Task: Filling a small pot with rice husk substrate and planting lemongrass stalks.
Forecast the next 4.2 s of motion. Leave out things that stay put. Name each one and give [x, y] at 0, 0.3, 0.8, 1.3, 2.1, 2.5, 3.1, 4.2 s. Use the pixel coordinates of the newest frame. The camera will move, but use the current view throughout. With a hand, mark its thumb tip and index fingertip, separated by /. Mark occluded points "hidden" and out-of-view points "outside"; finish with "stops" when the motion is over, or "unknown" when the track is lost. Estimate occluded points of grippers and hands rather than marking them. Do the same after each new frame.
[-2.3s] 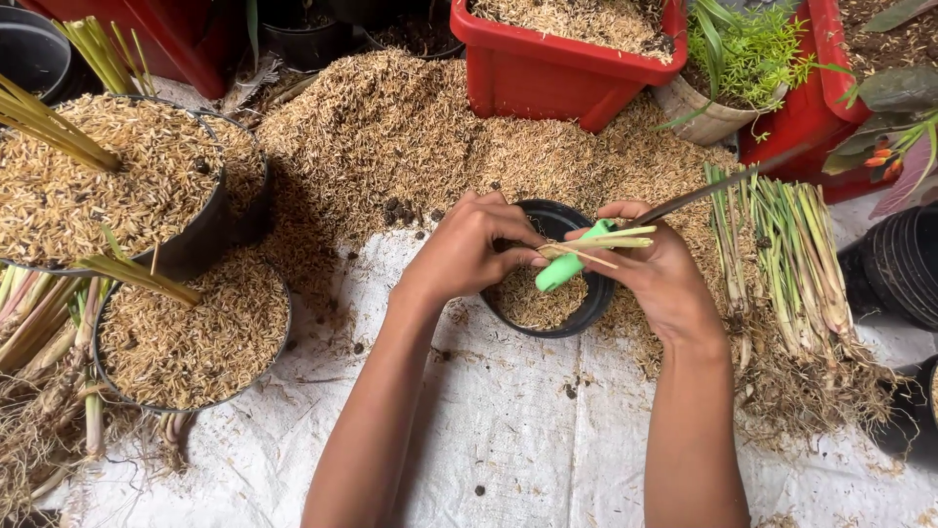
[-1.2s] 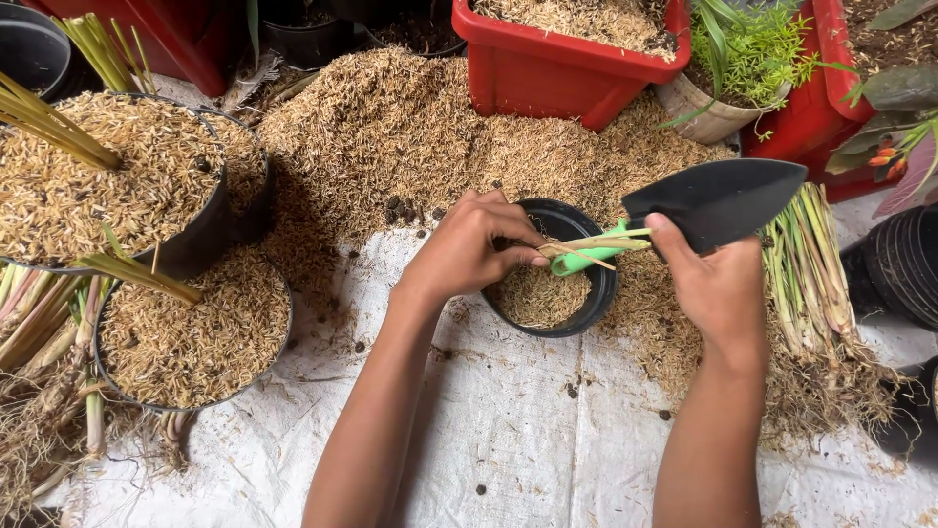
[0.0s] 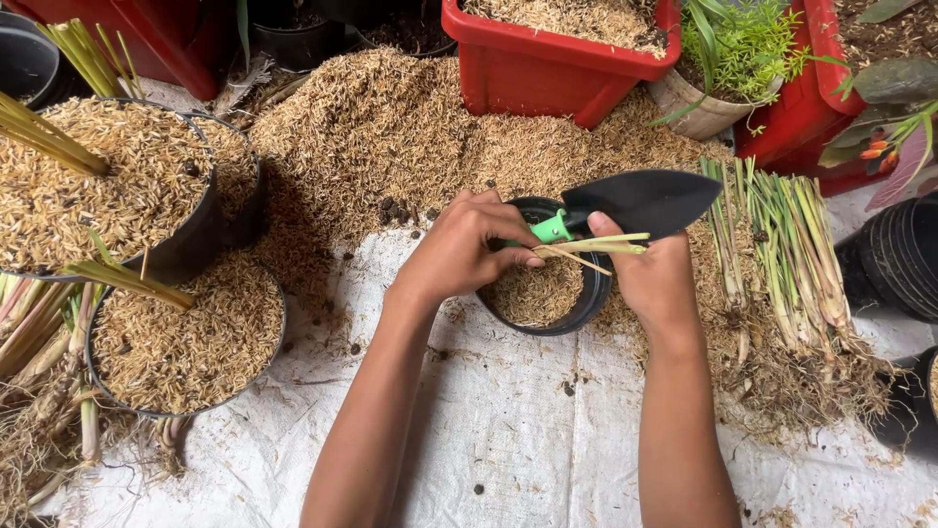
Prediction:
black trowel with green handle: [616, 208] [645, 205] [697, 220] [681, 236] [612, 205] [631, 205] [658, 212] [691, 228]
right hand: [598, 232]/[609, 207] [633, 224]/[641, 202] [679, 230]/[685, 218] [660, 250]/[662, 231] [589, 216]/[601, 212] [613, 213]/[623, 209] [650, 228]/[659, 215] [675, 243]/[681, 275]

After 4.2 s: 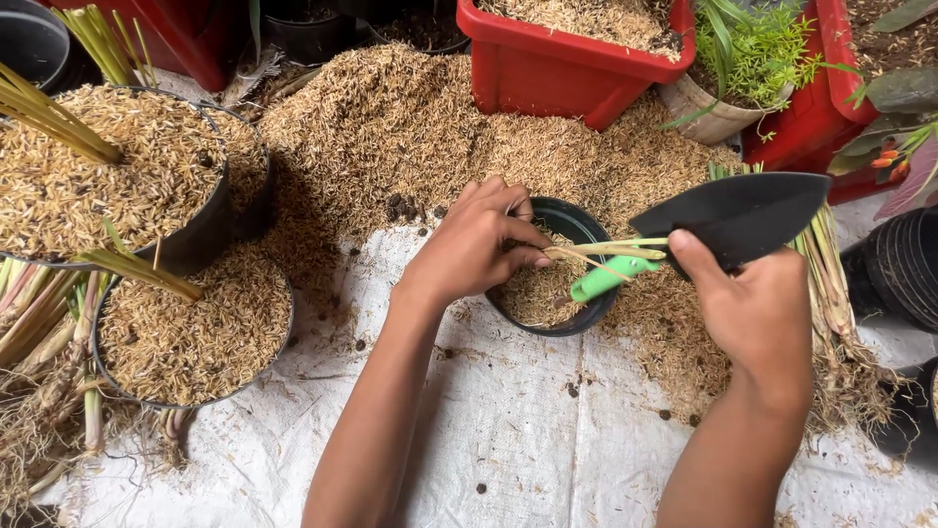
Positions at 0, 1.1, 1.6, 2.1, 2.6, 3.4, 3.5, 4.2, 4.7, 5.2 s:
black trowel with green handle: [701, 230] [649, 229] [650, 226] [674, 239] [670, 245] [632, 255] [630, 256] [811, 171] [587, 205] [620, 203]
right hand: [684, 245]/[689, 277] [625, 222]/[628, 220] [629, 225]/[625, 220] [660, 250]/[654, 235] [657, 258]/[653, 246] [603, 281]/[591, 260] [598, 292]/[588, 277] [750, 192]/[737, 178] [625, 246]/[619, 204] [650, 246]/[649, 218]

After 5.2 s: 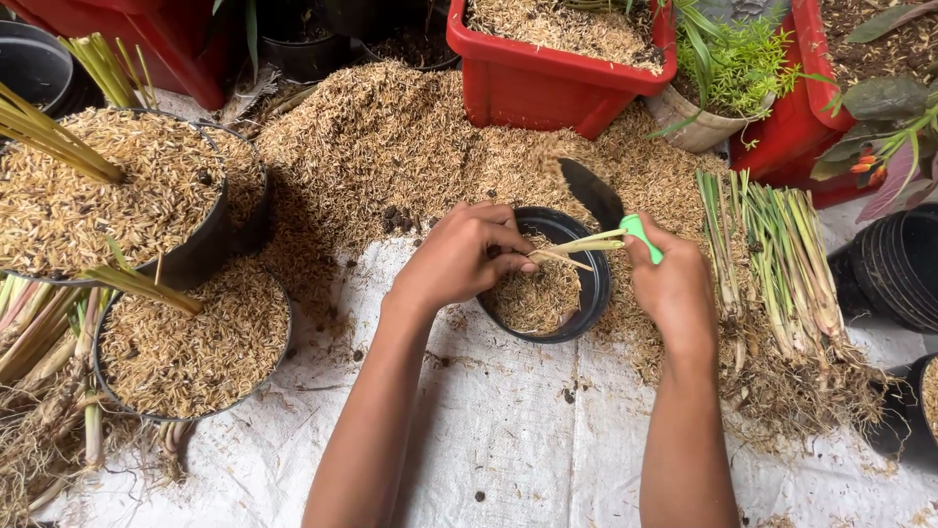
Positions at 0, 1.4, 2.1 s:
black trowel with green handle: [608, 210] [635, 228] [620, 232]
right hand: [638, 250]/[637, 223] [640, 261]/[626, 268] [626, 248]/[616, 284]

